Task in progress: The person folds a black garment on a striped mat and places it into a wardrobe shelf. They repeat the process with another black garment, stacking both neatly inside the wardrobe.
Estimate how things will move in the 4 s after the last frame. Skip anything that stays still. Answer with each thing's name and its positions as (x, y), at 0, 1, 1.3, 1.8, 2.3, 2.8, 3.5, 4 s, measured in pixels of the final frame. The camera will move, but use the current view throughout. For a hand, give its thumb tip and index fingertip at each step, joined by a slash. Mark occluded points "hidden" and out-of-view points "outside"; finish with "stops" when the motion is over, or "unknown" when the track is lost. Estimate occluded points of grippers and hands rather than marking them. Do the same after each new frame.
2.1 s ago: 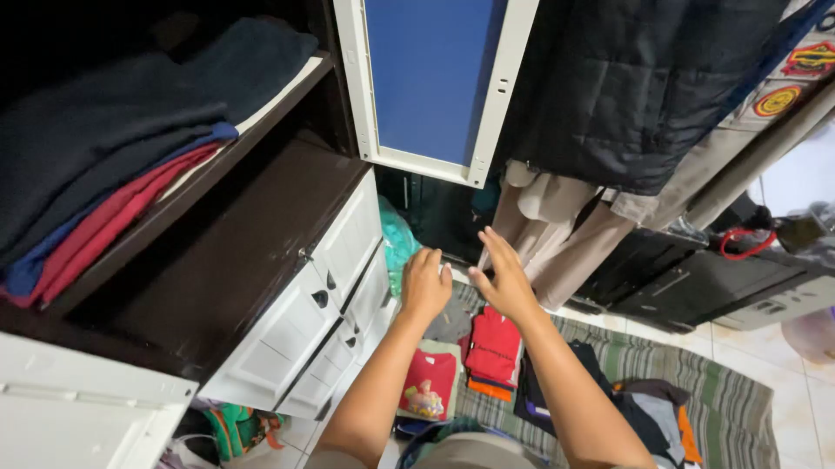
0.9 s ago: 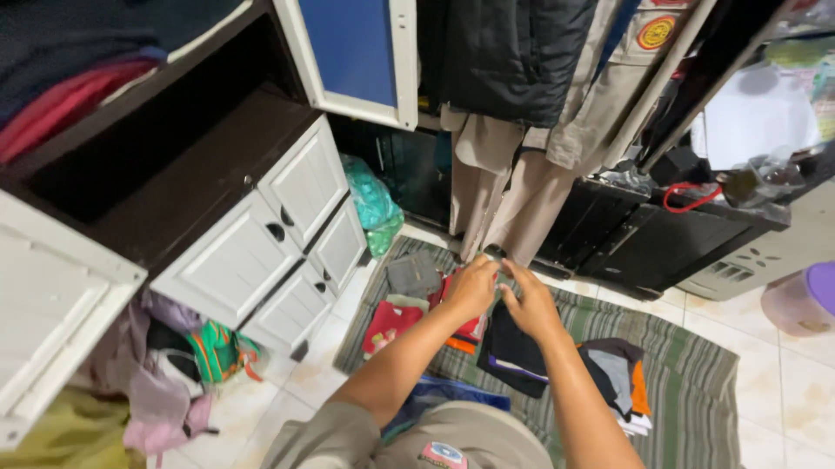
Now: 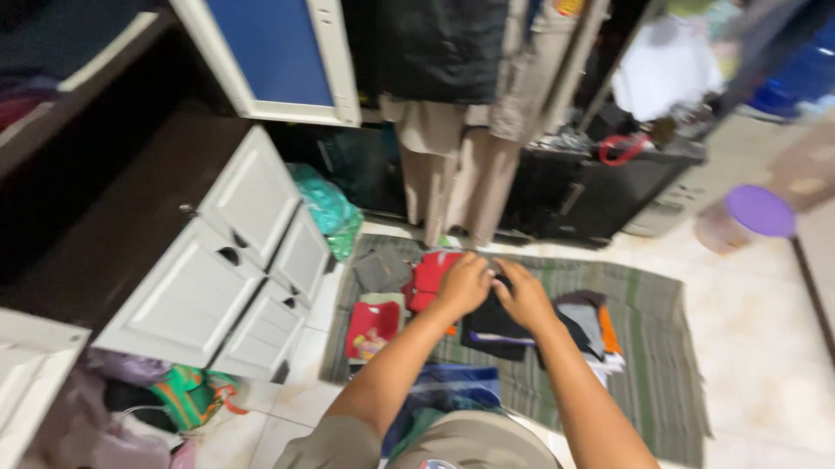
left hand: (488, 274)/(487, 272) (535, 300)/(534, 293) (527, 306)/(526, 300) (522, 313)/(522, 311) (519, 306)/(520, 300) (509, 319)/(511, 311) (502, 324)/(502, 310) (496, 321)/(492, 311)
right hand: (495, 282)/(493, 260) (538, 303)/(536, 282) (531, 307)/(529, 288) (525, 311)/(525, 297) (519, 308)/(520, 293) (507, 321)/(508, 305) (507, 327)/(511, 310) (508, 326)/(513, 310)

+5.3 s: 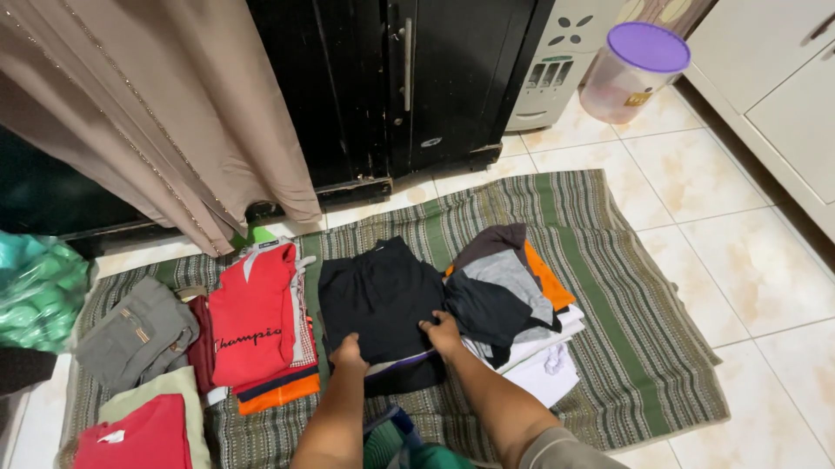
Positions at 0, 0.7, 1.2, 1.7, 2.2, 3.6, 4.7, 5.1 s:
left hand: (362, 331)/(345, 350) (371, 348)/(360, 340) (371, 337)/(362, 337) (372, 330)/(354, 337) (369, 320)/(349, 333) (378, 314)/(369, 319) (274, 353)/(268, 344) (234, 387)/(231, 370)
right hand: (419, 321)/(432, 313) (432, 309)/(439, 306) (428, 315)/(439, 306) (425, 304)/(442, 298) (422, 291)/(435, 301) (425, 307)/(427, 303) (363, 340)/(367, 327) (343, 362)/(344, 351)

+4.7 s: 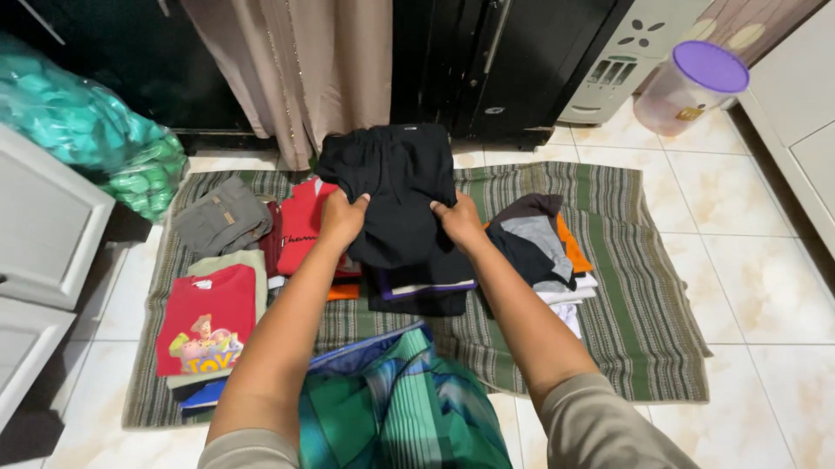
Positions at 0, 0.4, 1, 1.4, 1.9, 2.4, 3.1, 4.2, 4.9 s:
left hand: (365, 194)/(358, 193) (345, 198)/(340, 192) (316, 200)/(313, 198) (293, 128)/(290, 145) outside unknown
right hand: (430, 200)/(433, 195) (416, 207)/(418, 201) (402, 197)/(405, 195) (401, 126)/(403, 125) outside unknown

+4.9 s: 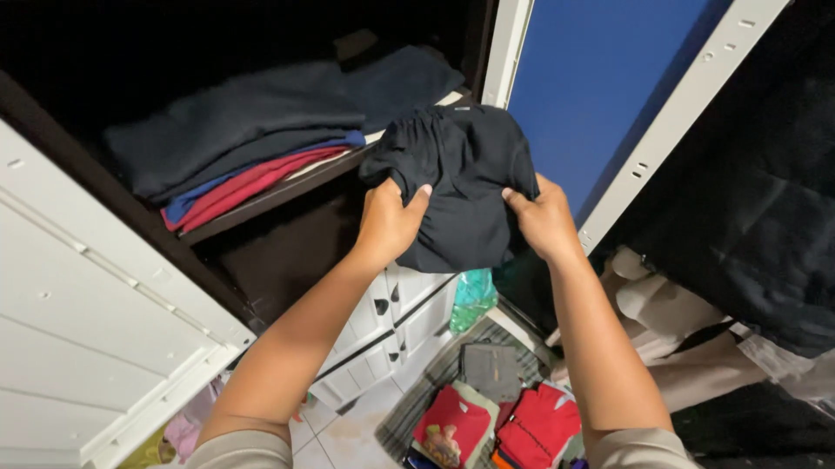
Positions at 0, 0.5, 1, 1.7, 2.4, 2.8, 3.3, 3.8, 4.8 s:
left hand: (422, 188)/(417, 184) (400, 107)/(397, 104) (382, 54)/(373, 73) (357, 18)/(349, 36) (352, 89)/(320, 43) (331, 61)/(323, 58) (406, 132)/(369, 96) (404, 125)/(361, 92) (371, 84)/(329, 88)
right hand: (502, 189)/(502, 187) (490, 110)/(490, 108) (460, 56)/(457, 47) (427, 6)/(436, 9) (414, 56)/(418, 40) (421, 67)/(422, 53) (410, 74)/(412, 54) (423, 82)/(419, 61) (418, 87)/(413, 68)

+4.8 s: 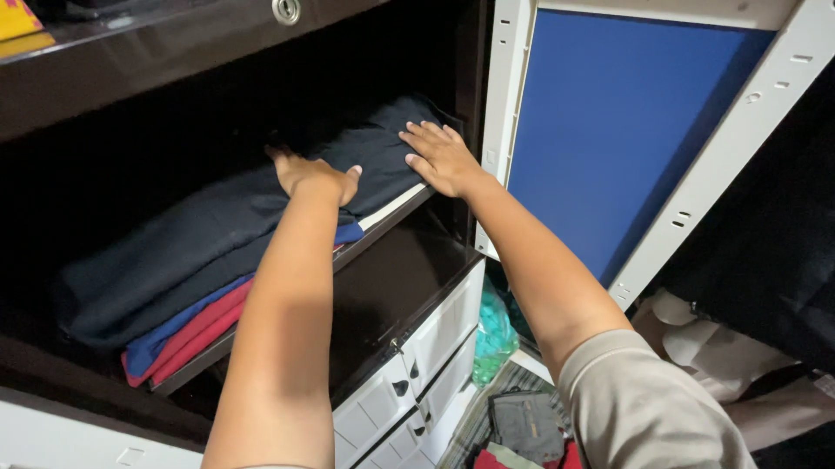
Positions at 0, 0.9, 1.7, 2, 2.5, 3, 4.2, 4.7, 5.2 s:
left hand: (357, 163)/(312, 170) (382, 183)/(335, 182) (387, 185)/(345, 180) (392, 187)/(368, 182) (442, 241)/(430, 234) (494, 328)/(483, 321) outside outside outside
right hand: (408, 156)/(399, 136) (408, 157)/(400, 136) (416, 161)/(414, 138) (434, 196)/(434, 159) (472, 256)/(475, 213) (521, 334)/(531, 292) outside outside outside

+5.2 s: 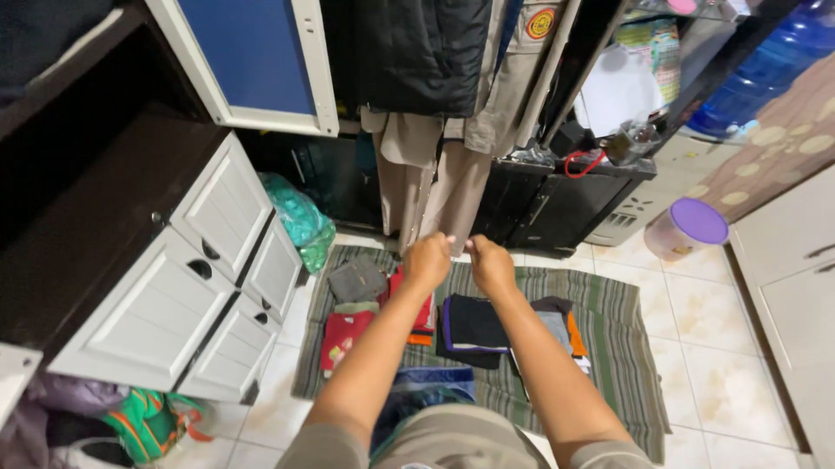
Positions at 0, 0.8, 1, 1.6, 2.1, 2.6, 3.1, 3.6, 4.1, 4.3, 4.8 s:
left hand: (449, 240)/(442, 250) (496, 270)/(488, 278) (519, 284)/(512, 290) (542, 315)/(539, 318) (536, 304)/(524, 316) (495, 305)/(493, 310) (490, 325)/(493, 320) (483, 327)/(483, 324) (475, 320)/(473, 316) (474, 322)/(472, 316) (469, 327)/(464, 317)
right hand: (467, 244)/(470, 247) (508, 267)/(510, 278) (533, 277)/(536, 289) (559, 311)/(560, 322) (555, 304)/(552, 304) (551, 310)/(544, 314) (533, 322)/(526, 323) (515, 325)/(512, 324) (515, 322)/(514, 321) (513, 325)/(512, 324) (490, 333)/(492, 332)

